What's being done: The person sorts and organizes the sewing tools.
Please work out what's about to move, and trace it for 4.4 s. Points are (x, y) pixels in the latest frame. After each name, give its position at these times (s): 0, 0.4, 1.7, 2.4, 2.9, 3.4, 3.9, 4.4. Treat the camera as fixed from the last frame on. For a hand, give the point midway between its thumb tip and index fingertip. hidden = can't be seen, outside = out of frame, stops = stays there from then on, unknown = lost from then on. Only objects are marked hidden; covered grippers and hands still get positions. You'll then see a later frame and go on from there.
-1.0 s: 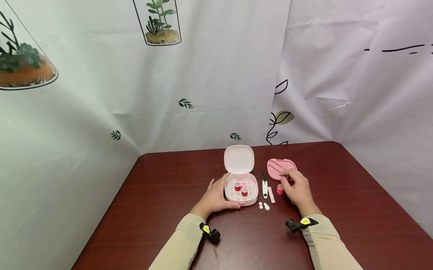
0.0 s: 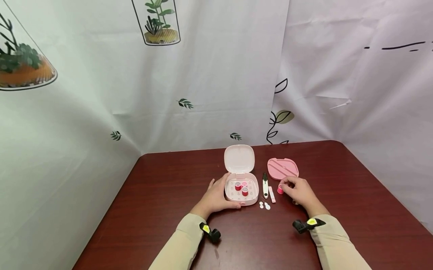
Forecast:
pink thread spool: (281, 190) (275, 188) (259, 177) (245, 184) (241, 189) (240, 192) stops
right hand: (280, 188) (275, 187) (259, 174) (244, 181) (240, 186) (239, 189) stops

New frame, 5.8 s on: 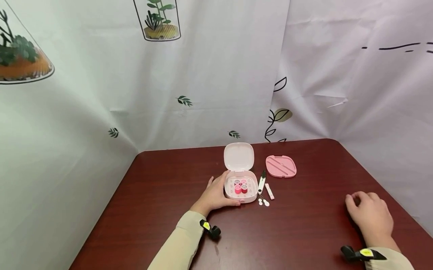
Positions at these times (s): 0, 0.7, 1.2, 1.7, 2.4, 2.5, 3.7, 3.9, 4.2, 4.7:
pink divider tray: (281, 167) (281, 167) (281, 167) (281, 167) (281, 167) (281, 167) (281, 167) (280, 164) (272, 159) (256, 162)
right hand: (352, 201) (350, 203) (298, 186) (272, 183) (270, 181) (270, 180) (282, 165) (279, 161) (271, 156) (254, 159)

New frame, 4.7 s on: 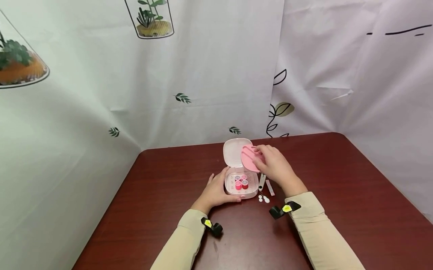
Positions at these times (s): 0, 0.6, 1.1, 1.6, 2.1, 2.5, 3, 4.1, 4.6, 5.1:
pink divider tray: (254, 159) (242, 170) (239, 180) (238, 182) stops
white thread snips with black tip: (262, 180) (262, 180) (262, 180) (262, 180) (262, 180) (262, 180) (262, 180) (263, 181) (263, 174) (256, 171)
right hand: (252, 156) (241, 168) (237, 177) (237, 182) (235, 181) (236, 180) (252, 160) (259, 174) (258, 165) (248, 166)

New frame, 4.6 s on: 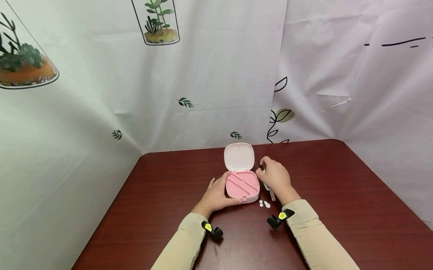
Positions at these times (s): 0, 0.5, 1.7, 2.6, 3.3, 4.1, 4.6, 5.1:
white thread snips with black tip: (265, 178) (257, 175) (247, 186) (244, 184) stops
right hand: (259, 169) (249, 170) (240, 185) (236, 184) (233, 181) (232, 173) (246, 166) (258, 173)

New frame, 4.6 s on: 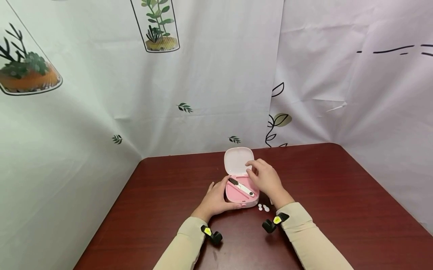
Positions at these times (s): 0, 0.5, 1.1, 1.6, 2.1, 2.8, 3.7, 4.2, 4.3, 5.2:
pale pink needle case: (270, 195) (270, 195) (270, 197) (271, 194) (264, 180) (251, 178) (248, 183) (248, 184) (248, 184) hidden
right hand: (244, 169) (257, 176) (265, 193) (264, 190) (260, 179) (249, 179) (247, 183) stops

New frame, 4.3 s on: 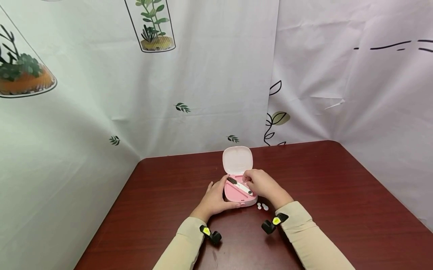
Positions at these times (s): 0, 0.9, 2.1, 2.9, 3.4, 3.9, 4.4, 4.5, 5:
gold ring thimble: hidden hidden hidden hidden (276, 189) (270, 188) (256, 176) (254, 176) (250, 179)
right hand: (244, 184) (245, 185) (254, 179) (279, 190) (278, 187) (270, 193) (253, 179) (251, 180) (249, 182)

